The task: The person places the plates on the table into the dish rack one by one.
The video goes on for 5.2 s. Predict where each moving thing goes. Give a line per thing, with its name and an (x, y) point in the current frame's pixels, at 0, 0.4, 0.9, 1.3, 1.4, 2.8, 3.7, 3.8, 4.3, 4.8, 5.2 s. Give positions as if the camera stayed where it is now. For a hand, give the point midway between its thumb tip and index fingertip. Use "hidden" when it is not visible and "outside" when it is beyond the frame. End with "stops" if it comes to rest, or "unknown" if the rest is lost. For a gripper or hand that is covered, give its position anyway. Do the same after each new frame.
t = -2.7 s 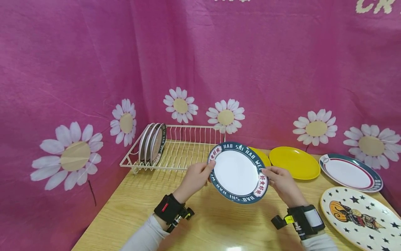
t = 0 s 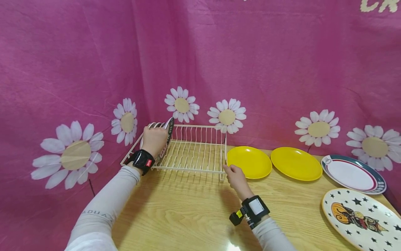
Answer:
yellow plate: (249, 162) (249, 162) (249, 162) (249, 162) (249, 162) (249, 162) (249, 162) (249, 162) (245, 161) (249, 157) (255, 149)
left hand: (167, 132) (168, 137) (170, 138) (168, 143) (167, 144) (185, 171) (202, 192) (203, 193) (203, 194) (204, 193) (202, 184)
right hand: (227, 168) (228, 168) (228, 168) (228, 168) (228, 168) (261, 171) (262, 174) (262, 174) (263, 173) (267, 168) (274, 161)

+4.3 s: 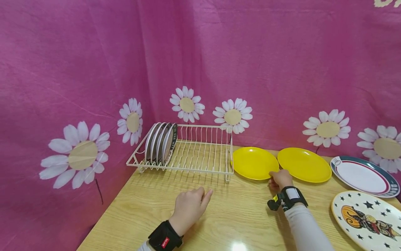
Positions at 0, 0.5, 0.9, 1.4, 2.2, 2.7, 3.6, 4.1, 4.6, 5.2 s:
yellow plate: (256, 163) (259, 161) (267, 151) (260, 142) (226, 148) (213, 145) (182, 127) (177, 128) (179, 136) (181, 143)
left hand: (209, 195) (210, 194) (208, 185) (204, 162) (203, 150) (190, 143) (168, 126) (169, 124) (176, 128) (180, 136)
right hand: (269, 174) (274, 169) (282, 162) (277, 155) (248, 159) (236, 161) (234, 167) stops

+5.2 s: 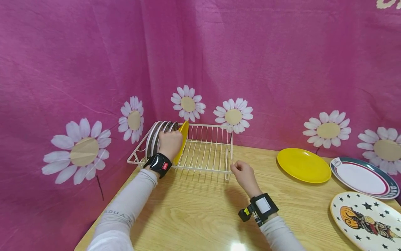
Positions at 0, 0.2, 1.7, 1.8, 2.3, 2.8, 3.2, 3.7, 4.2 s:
left hand: (181, 135) (181, 136) (177, 141) (177, 142) (175, 142) (176, 143) (179, 139) (179, 135) (179, 131)

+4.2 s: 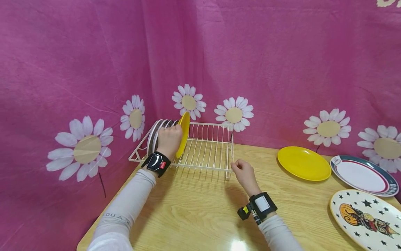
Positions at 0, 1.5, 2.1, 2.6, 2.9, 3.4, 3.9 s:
left hand: (181, 129) (192, 141) (191, 142) (191, 142) (198, 147) (207, 159) (211, 166)
right hand: (234, 164) (234, 164) (234, 164) (234, 164) (234, 164) (249, 162) (285, 166)

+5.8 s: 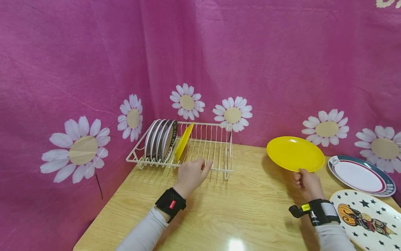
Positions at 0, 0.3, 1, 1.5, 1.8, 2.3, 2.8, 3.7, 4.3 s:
yellow plate: (296, 154) (286, 145) (251, 138) (230, 143) (223, 142) (213, 133) (206, 128) (203, 130) (204, 135)
left hand: (209, 166) (209, 161) (213, 148) (209, 146) (201, 142) (192, 132) (195, 127) (205, 132) (207, 138)
right hand: (296, 167) (289, 162) (263, 160) (245, 166) (239, 165) (234, 162) (235, 165) stops

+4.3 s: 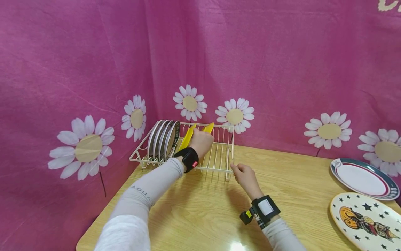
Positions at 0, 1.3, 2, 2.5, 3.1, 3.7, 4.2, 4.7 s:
left hand: (209, 139) (207, 140) (206, 140) (217, 145) (214, 143) (207, 142) (204, 141) (204, 140)

